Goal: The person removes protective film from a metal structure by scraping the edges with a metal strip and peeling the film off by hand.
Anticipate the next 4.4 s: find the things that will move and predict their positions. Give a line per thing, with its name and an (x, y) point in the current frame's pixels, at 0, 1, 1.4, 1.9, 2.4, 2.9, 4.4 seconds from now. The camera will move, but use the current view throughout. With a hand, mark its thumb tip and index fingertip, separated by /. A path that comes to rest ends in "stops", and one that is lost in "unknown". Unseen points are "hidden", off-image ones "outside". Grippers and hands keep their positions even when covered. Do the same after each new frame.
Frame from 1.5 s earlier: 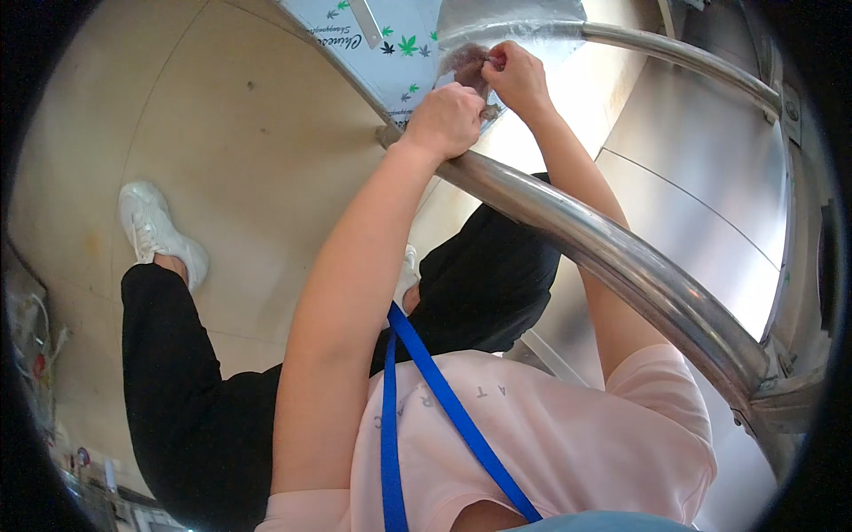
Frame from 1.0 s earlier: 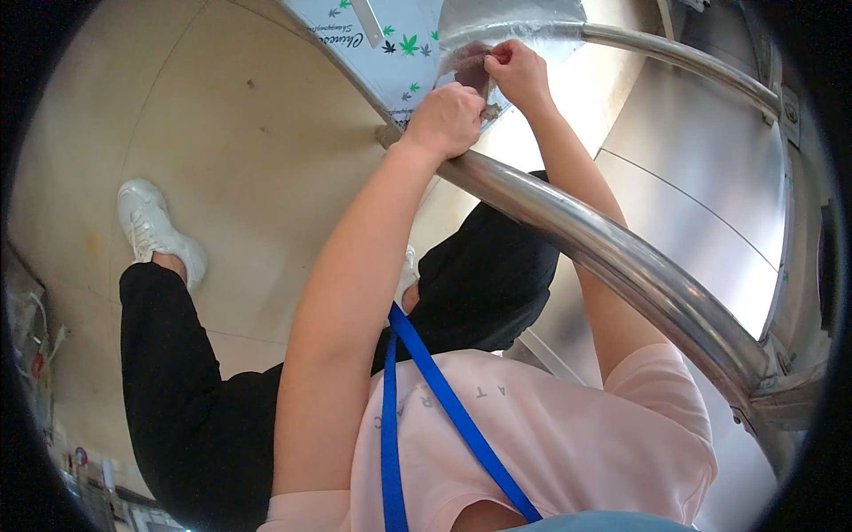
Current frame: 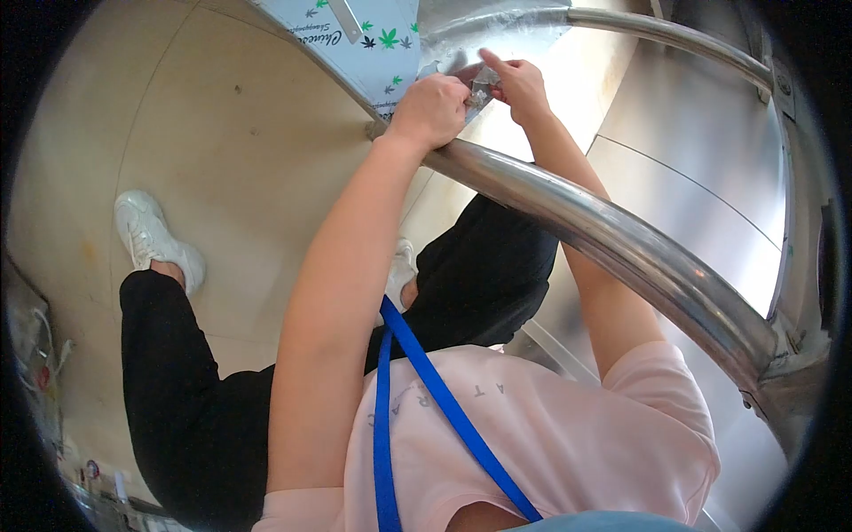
left hand: (461, 101)/(466, 97) (463, 100)/(468, 97) (462, 101)/(466, 98) (463, 100)/(466, 96) (466, 97)/(468, 93) (464, 98)/(465, 94) (440, 119)/(458, 99)
right hand: (486, 61)/(493, 71) (498, 66)/(497, 89) (505, 71)/(500, 88) (508, 81)/(502, 92) (503, 92)/(498, 103) (484, 93)/(488, 100) (457, 119)/(468, 103)

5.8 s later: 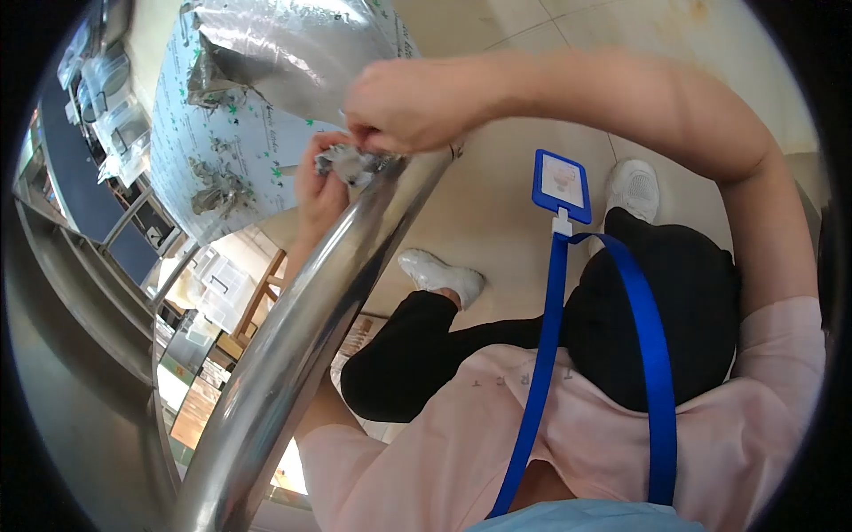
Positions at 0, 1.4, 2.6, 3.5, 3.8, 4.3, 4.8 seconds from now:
strip of leaf-printed protective film: (390, 29) (390, 29) (390, 29) (390, 29) (439, 73) (452, 84) (467, 91)
left hand: (344, 156)/(350, 144) (334, 128)/(311, 103) (285, 104)/(279, 110) (324, 90)/(317, 88) (340, 89)/(339, 82) (443, 103)/(442, 88) (447, 87)/(445, 83)
right hand: (368, 144)/(371, 136) (465, 116)/(463, 113) (433, 133)/(457, 126) (452, 125)/(455, 119) (460, 121)/(461, 111) (466, 107)/(466, 98) (466, 98)/(467, 88)

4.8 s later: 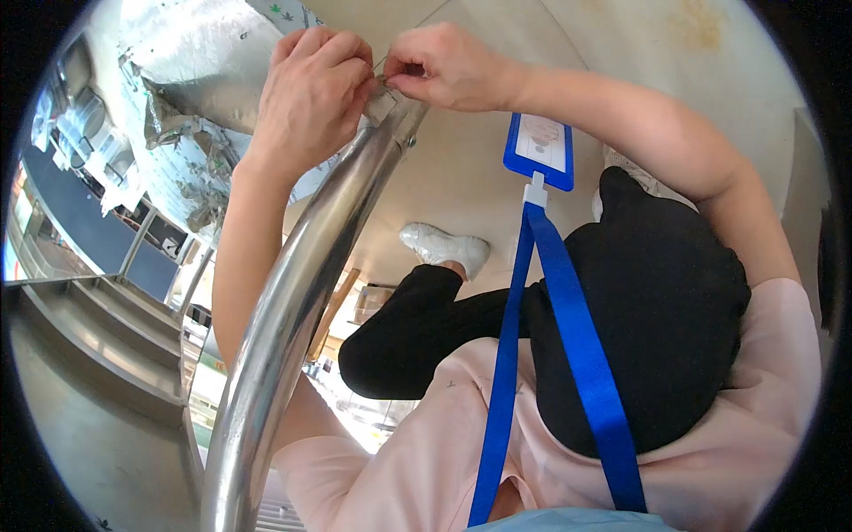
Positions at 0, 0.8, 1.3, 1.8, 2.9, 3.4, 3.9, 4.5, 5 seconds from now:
strip of leaf-printed protective film: (378, 84) (378, 68) (377, 35) (373, 33) (390, 26) (395, 27) (400, 36) (405, 24) (394, 10)
left hand: (365, 80)/(361, 78) (359, 77)/(352, 73) (362, 38)/(356, 34) (357, 50)/(343, 48) (369, 22)/(355, 20) (371, 25)/(358, 19) (372, 27)/(366, 22) (376, 24)/(368, 20) (373, 16)/(353, 18)
right hand: (396, 82)/(395, 71) (390, 67)/(389, 59) (366, 61)/(376, 45) (380, 33)/(385, 25) (367, 60)/(367, 59) (380, 72)/(375, 66) (385, 79)/(384, 73) (377, 72)/(379, 73) (375, 64)/(372, 78)

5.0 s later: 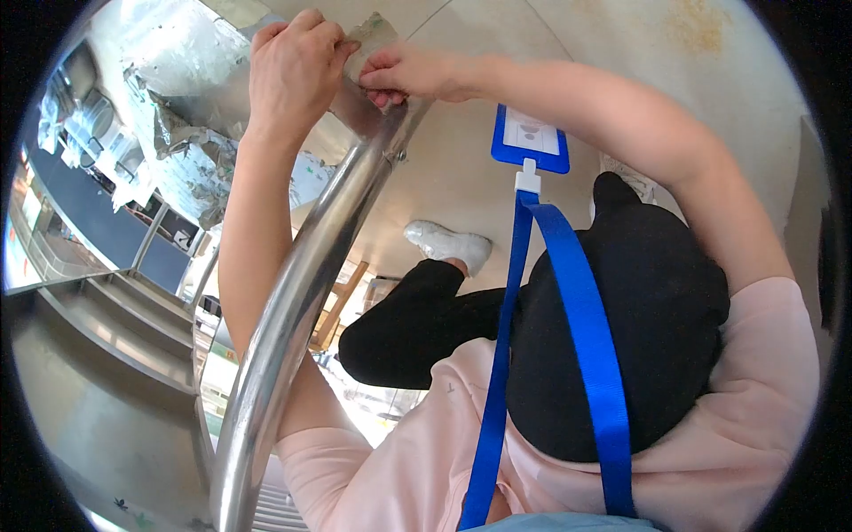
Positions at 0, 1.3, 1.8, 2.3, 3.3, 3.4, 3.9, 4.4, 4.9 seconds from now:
strip of leaf-printed protective film: (371, 35) (375, 43) (376, 44) (374, 41) (355, 47) (353, 43) (369, 47) (372, 44) (350, 54)
left hand: (352, 42)/(335, 44) (362, 42)/(342, 42) (365, 41)/(343, 39) (362, 42)/(340, 40) (339, 45)/(330, 44) (326, 44)/(321, 33) (327, 59)/(330, 52) (339, 41)/(324, 47) (332, 34)/(320, 40)
right hand: (360, 83)/(360, 94) (388, 113)/(390, 112) (390, 105)/(394, 105) (369, 93)/(366, 89) (340, 65)/(344, 43) (347, 57)/(357, 42) (362, 60)/(372, 53) (365, 50)/(377, 50) (341, 60)/(344, 66)

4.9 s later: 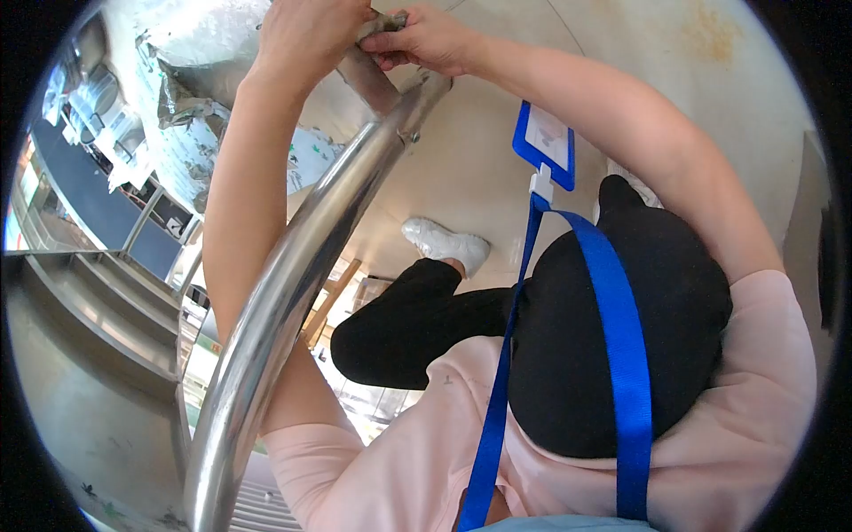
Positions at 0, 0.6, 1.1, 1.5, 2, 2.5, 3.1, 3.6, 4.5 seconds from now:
strip of leaf-printed protective film: (382, 24) outside outside outside outside outside (317, 6) (309, 10) (308, 4)
left hand: (360, 9)/(346, 14) outside outside (317, 5)/outside (304, 13)/(298, 1) (284, 26)/(280, 18) (224, 69)/(213, 52) (219, 113)/(213, 112) (312, 43)/(252, 4)
right hand: (363, 38)/(365, 46) (366, 52)/(366, 57) (364, 67)/(366, 77) (390, 70)/(391, 78) (397, 73)/(400, 77) (384, 77)/(392, 81) (216, 46)/(228, 67) (312, 42)/(317, 11) (290, 9)/outside

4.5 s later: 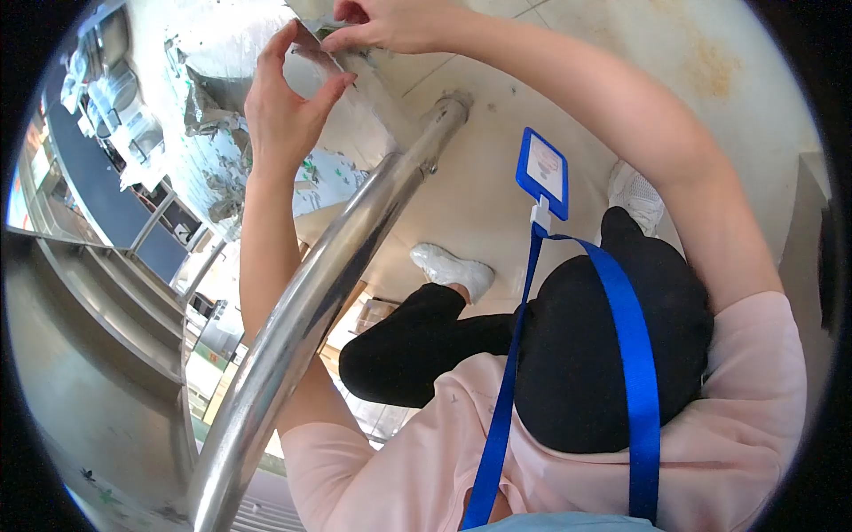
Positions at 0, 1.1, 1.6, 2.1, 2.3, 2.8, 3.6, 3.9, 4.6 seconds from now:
strip of leaf-printed protective film: (349, 36) (374, 56) (384, 58) (387, 62) (388, 59) (390, 47) (386, 60) (415, 69) (241, 149)
right hand: (330, 38)/(351, 19) (358, 20)/(369, 33) (349, 37)/(355, 45) (361, 42)/(367, 47) (359, 45)/(363, 48) (379, 16)/(376, 33) (361, 54)/(367, 58) (404, 53)/(410, 60) (311, 11)/(337, 13)

